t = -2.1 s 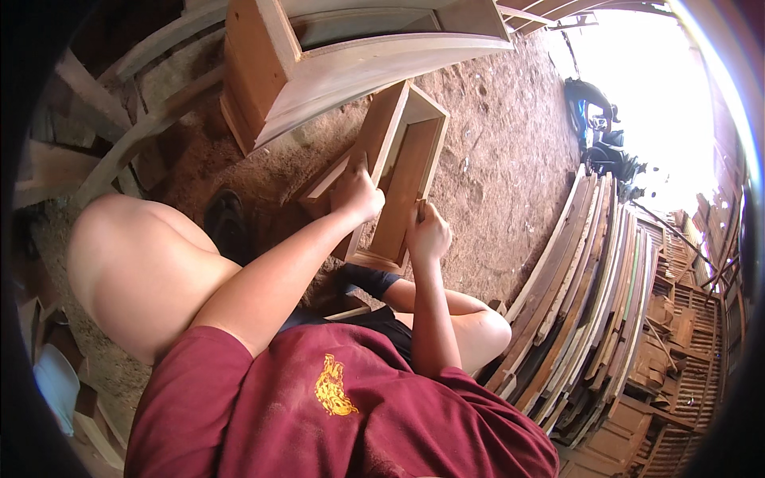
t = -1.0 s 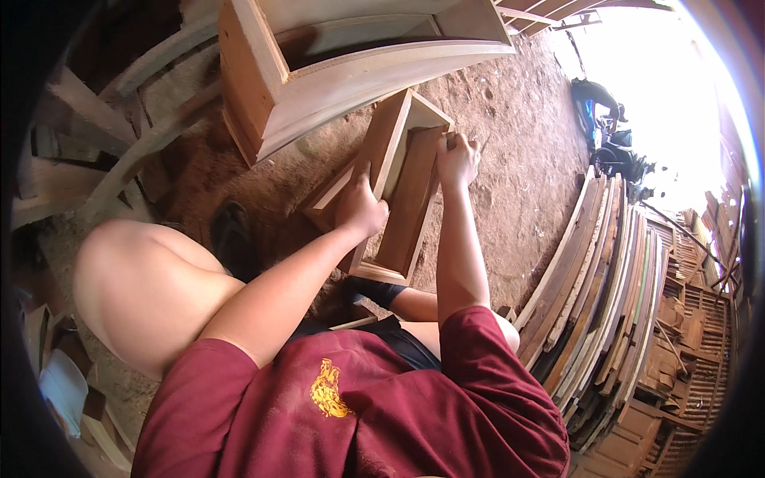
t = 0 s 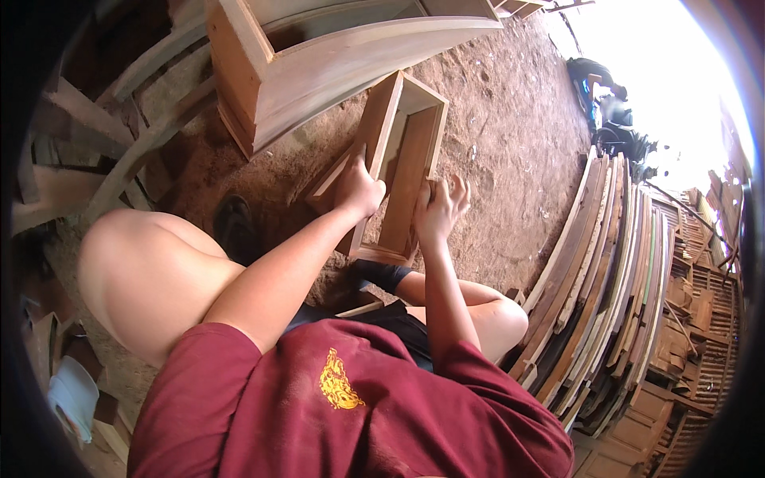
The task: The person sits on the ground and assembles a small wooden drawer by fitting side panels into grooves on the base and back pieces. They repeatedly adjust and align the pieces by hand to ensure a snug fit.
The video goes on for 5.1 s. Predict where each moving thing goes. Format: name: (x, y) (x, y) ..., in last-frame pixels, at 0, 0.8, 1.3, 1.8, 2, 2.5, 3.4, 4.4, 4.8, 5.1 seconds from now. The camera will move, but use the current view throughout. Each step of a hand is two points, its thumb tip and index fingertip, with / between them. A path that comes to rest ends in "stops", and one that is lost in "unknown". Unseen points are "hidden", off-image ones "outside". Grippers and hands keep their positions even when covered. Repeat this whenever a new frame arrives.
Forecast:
small sanding block: (432, 188) (454, 176) (448, 164) (443, 168) (434, 175) (434, 177) (439, 157) (449, 109) (421, 221) (427, 203)
right hand: (425, 187)/(431, 185) (467, 156)/(454, 157) (443, 163)/(445, 166) (444, 167)/(443, 158) (436, 196)/(426, 183) (428, 187)/(430, 181) (436, 155)/(438, 152) (443, 112)/(454, 101) (420, 216)/(425, 212) (424, 203)/(431, 199)

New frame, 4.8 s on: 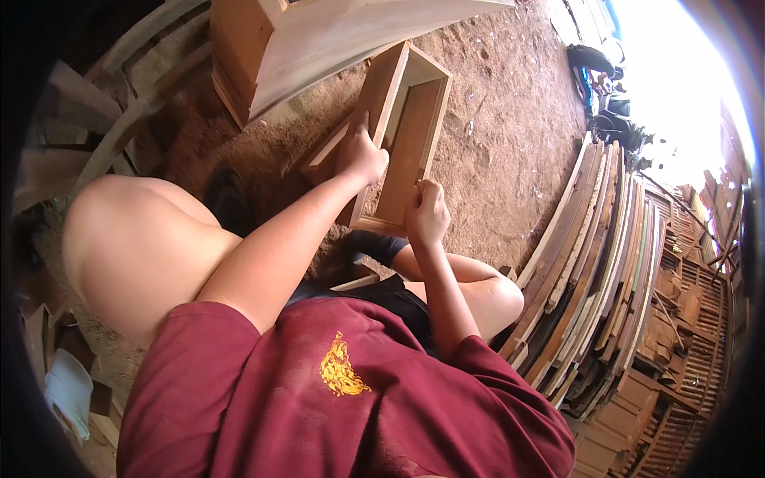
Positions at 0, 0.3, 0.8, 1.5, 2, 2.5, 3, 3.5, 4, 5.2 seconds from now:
small sanding block: (420, 191) (426, 173) (434, 159) (424, 188) (425, 192) (434, 161) (438, 146) (437, 142) (444, 106) (428, 167)
right hand: (419, 186)/(424, 182) (423, 172)/(431, 169) (428, 157)/(443, 155) (420, 192)/(427, 184) (418, 200)/(422, 190) (426, 173)/(426, 159) (430, 160)/(432, 139) (430, 156)/(429, 133) (439, 127)/(437, 101) (420, 181)/(420, 161)

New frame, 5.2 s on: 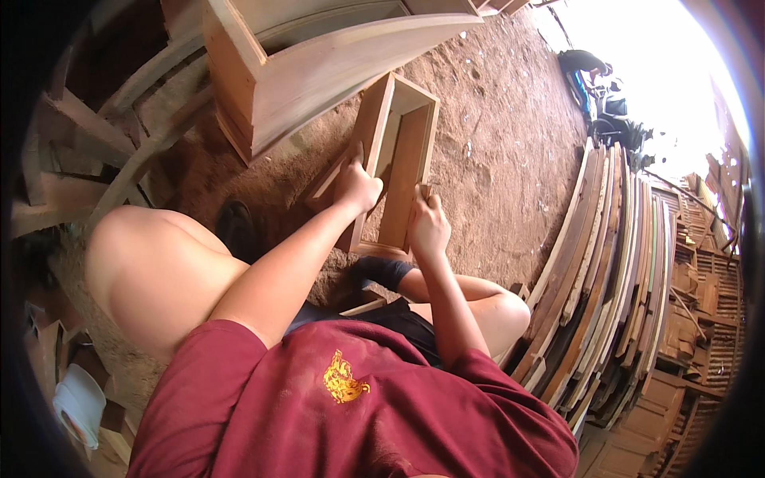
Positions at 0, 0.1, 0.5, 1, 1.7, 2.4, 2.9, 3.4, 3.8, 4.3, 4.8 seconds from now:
small sanding block: (424, 192) (427, 163) (439, 110) (420, 206) (429, 149) (411, 228) (429, 122) (419, 168) (410, 213) (364, 175) (372, 176)
left hand: (371, 182)/(355, 147) (371, 183)/(355, 147) (373, 182)/(357, 147) (370, 178)/(357, 163) (368, 181)/(354, 153) (367, 177)/(357, 163) (365, 177)/(356, 162) (362, 179)/(354, 165) (364, 153)/(351, 148) (355, 143)/(354, 140) (358, 150)/(356, 145)
right hand: (417, 206)/(416, 187) (422, 176)/(421, 160) (432, 126)/(428, 110) (413, 215)/(415, 199) (423, 160)/(421, 146) (404, 236)/(403, 219) (421, 131)/(423, 121) (407, 179)/(409, 165) (403, 227)/(408, 206) (361, 176)/(359, 177) (370, 172)/(370, 173)

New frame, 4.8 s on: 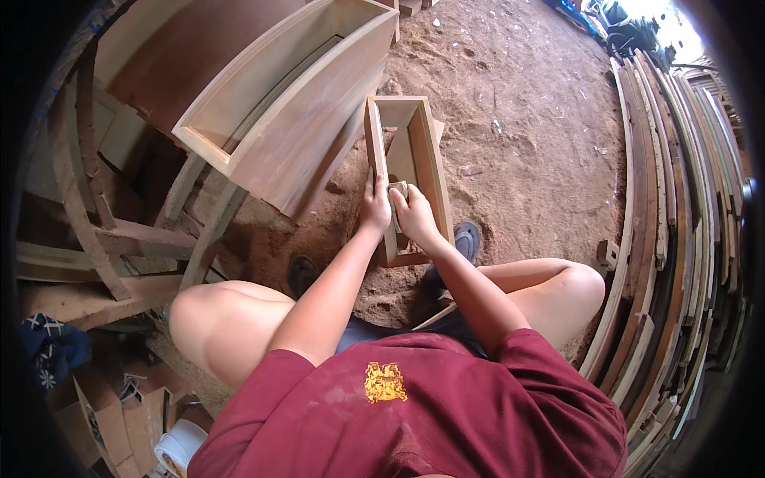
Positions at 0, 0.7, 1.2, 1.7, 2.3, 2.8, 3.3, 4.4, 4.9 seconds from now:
small sanding block: (398, 192) (395, 183) (383, 111) (385, 111) (394, 186) (393, 198) (398, 213) (396, 215) (397, 205)
right hand: (393, 190)/(397, 191) (392, 176)/(394, 178) (380, 107)/(386, 111) (380, 110)/(385, 114) (393, 188)/(400, 191) (397, 204)/(403, 203) (396, 216)/(405, 213) (398, 222)/(405, 220) (398, 206)/(402, 209)

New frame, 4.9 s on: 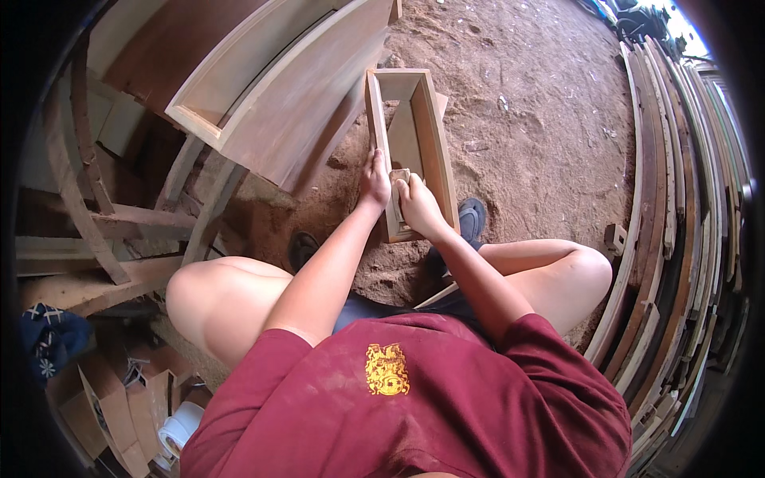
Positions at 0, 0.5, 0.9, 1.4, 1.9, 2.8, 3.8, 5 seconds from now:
small sanding block: (399, 179) (397, 173) (394, 171) (394, 149) (390, 95) (383, 92) (379, 87) (391, 140)
right hand: (400, 180)/(404, 184) (397, 174)/(398, 180) (394, 169)/(398, 178) (392, 145)/(400, 150) (385, 98)/(391, 99) (378, 90)/(383, 93) (381, 92)/(387, 92) (393, 147)/(400, 144)

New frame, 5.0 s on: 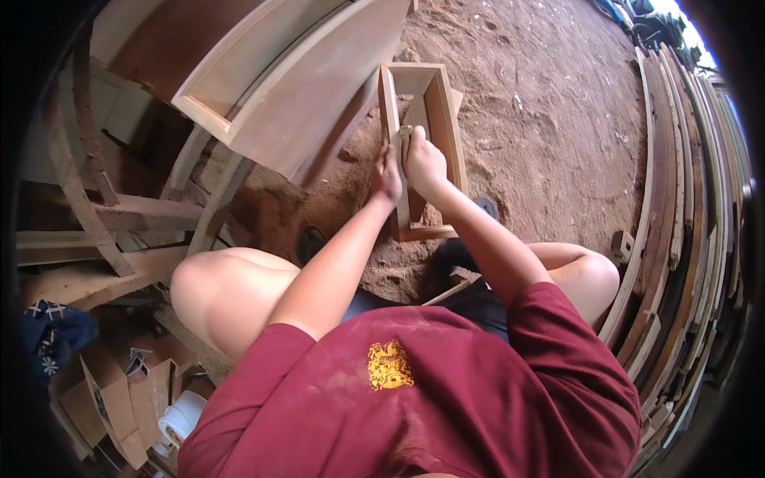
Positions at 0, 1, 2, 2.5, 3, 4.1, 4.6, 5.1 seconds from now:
small sanding block: (406, 135) (409, 182) (412, 207) (415, 209) (473, 208) (422, 219) (459, 220) (444, 228)
left hand: (386, 146)/(397, 141) (388, 142)/(399, 144) (392, 144)/(399, 142) (392, 145)/(394, 139) (414, 153)/(389, 131) stops
right hand: (408, 142)/(416, 140) (417, 190)/(419, 188) (413, 212)/(424, 211) (413, 210)/(424, 211) (470, 214)/(470, 206) (426, 224)/(424, 217) (458, 226)/(455, 224) (448, 229)/(446, 224)

